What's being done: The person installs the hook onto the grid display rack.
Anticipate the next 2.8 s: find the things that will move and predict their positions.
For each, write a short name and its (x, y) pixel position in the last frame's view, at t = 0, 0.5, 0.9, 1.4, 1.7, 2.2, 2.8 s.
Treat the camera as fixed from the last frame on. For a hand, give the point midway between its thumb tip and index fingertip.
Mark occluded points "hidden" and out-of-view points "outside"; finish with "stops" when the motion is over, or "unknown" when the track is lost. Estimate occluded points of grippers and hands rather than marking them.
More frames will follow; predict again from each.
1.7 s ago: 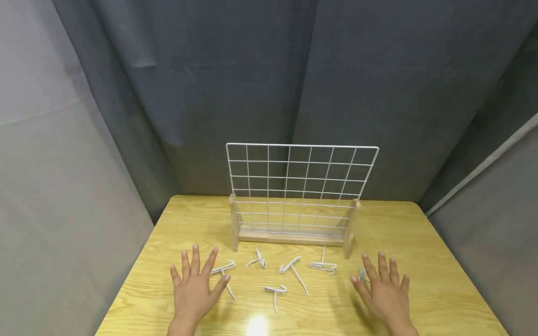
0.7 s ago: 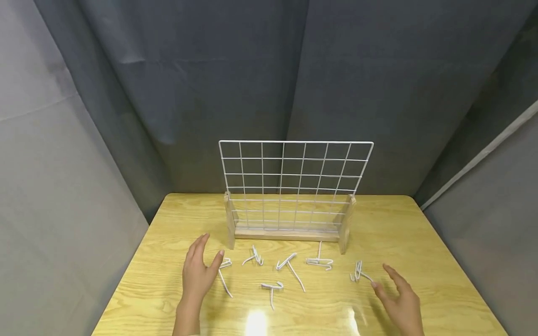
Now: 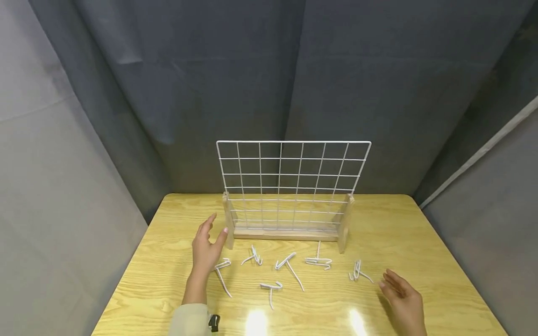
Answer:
left hand: (231, 221) (232, 212) (231, 206) (234, 200) (236, 205) (237, 212) (236, 213)
right hand: (389, 273) (389, 271) (381, 268) (379, 268) (378, 269) (374, 269) (369, 272)

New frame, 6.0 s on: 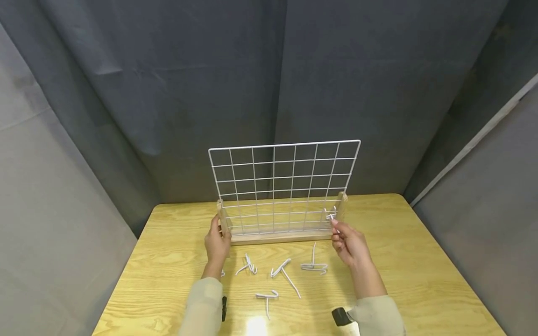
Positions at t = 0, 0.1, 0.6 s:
short white wire hook: (330, 215) (333, 211) (335, 194)
right hand: (338, 221) (340, 216) (342, 199)

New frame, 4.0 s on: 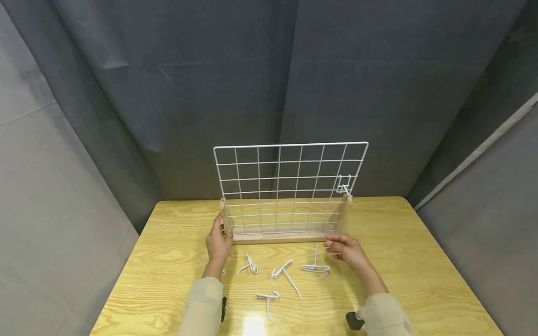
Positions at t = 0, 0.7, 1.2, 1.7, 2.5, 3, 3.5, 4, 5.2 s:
long white wire hook: (315, 264) (315, 264) (317, 266) (319, 270) (317, 281) (317, 284) (317, 285) (317, 285) (325, 253)
right hand: (333, 239) (326, 243) (325, 246) (331, 254) (336, 274) (337, 286) (336, 279) (331, 283) (332, 256)

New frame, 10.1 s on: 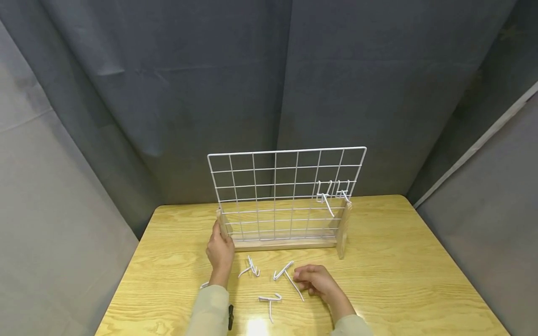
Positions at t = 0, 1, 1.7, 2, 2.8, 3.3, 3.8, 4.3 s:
long white wire hook: (287, 273) (287, 273) (287, 274) (287, 274) (293, 266) (298, 243) (307, 214) (307, 198)
right hand: (303, 271) (299, 277) (298, 279) (299, 279) (302, 267) (306, 247) (313, 219) (313, 202)

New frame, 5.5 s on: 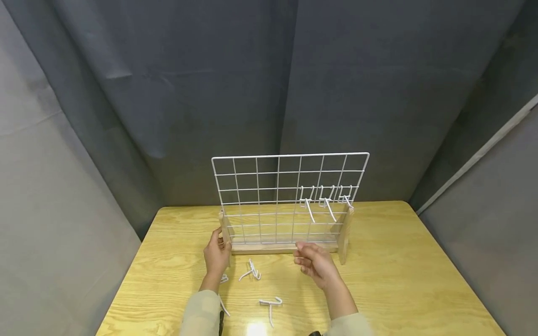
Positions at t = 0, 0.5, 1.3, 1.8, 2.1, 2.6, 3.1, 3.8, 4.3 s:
medium white wire hook: (271, 306) (271, 306) (271, 306) (271, 302) (271, 302) (271, 301) (271, 300) (274, 295) (274, 294)
right hand: (304, 245) (291, 288) (281, 305) (283, 304) (280, 304) (283, 308) (285, 306) (290, 290) (287, 293)

